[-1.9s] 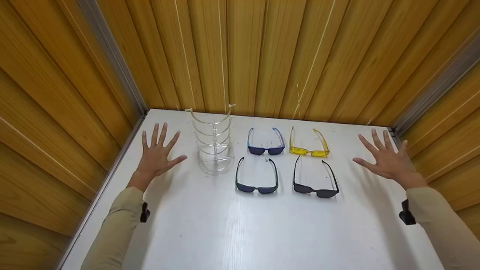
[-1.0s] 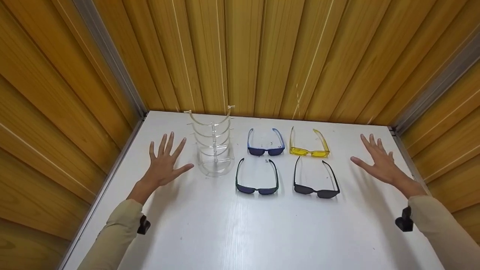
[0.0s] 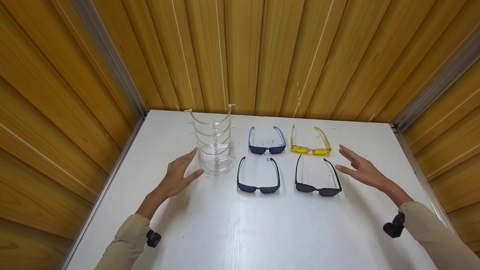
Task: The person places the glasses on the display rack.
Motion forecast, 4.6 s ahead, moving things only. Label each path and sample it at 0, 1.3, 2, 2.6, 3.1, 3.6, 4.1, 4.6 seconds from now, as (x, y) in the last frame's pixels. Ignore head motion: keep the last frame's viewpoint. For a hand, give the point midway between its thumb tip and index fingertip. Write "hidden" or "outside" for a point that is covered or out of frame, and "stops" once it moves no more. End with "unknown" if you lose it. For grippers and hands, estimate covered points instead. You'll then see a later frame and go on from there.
left hand: (203, 161) (228, 176) (236, 176) (241, 175) (242, 177) (242, 178) (242, 181) (237, 183)
right hand: (342, 159) (306, 182) (293, 188) (286, 190) (285, 192) (284, 194) (284, 194) (281, 192)

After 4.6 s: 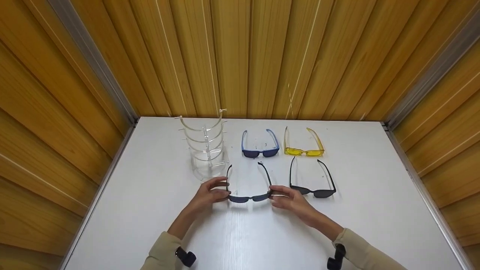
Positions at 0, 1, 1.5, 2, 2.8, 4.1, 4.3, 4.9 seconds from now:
green-framed sunglasses: (250, 198) (237, 195) (231, 194) (225, 190) (220, 181) (212, 166) stops
left hand: (231, 189) (217, 187) (211, 187) (204, 183) (200, 176) (194, 164) stops
right hand: (276, 195) (261, 191) (255, 188) (249, 181) (244, 171) (236, 156) stops

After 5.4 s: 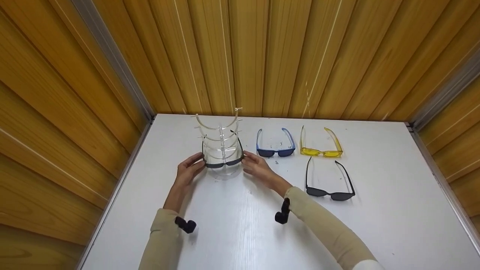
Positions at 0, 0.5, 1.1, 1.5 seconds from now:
right hand: (247, 159) (246, 157) (251, 161) (268, 166)

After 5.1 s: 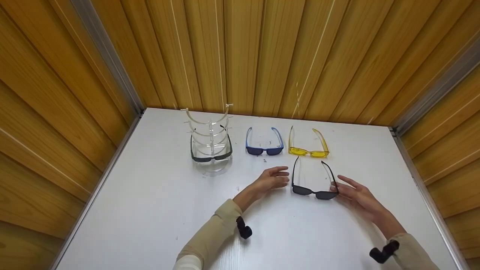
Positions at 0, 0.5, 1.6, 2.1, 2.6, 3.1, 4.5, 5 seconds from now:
black sunglasses: (314, 193) (313, 193) (305, 200) (297, 199) (286, 200) (274, 198) (259, 197) (253, 196)
left hand: (291, 177) (295, 178) (289, 184) (280, 185) (267, 186) (256, 186) (239, 184) (232, 182)
right hand: (342, 185) (339, 186) (330, 191) (322, 190) (311, 189) (300, 187) (284, 185) (279, 185)

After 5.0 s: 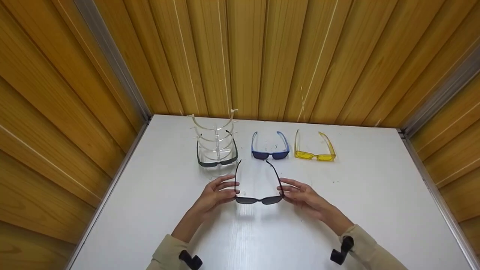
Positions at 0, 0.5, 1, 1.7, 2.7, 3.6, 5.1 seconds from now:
black sunglasses: (259, 200) (255, 199) (250, 198) (244, 198) (234, 192) (227, 179) (221, 165)
left hand: (238, 187) (234, 187) (229, 186) (223, 189) (212, 182) (205, 172) (200, 161)
right hand: (286, 189) (282, 189) (277, 187) (271, 186) (261, 179) (253, 167) (247, 156)

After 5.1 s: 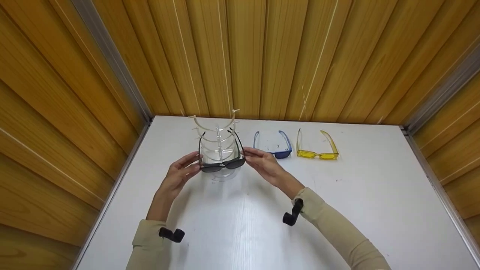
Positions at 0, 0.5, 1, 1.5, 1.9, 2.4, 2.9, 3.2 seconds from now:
black sunglasses: (223, 166) (223, 163) (222, 155) stops
left hand: (203, 162) (204, 159) (204, 152) (201, 149) (202, 150) (200, 152) (195, 164) (196, 174)
right hand: (249, 156) (248, 153) (246, 147) (245, 146) (245, 146) (245, 146) (254, 149) (271, 155)

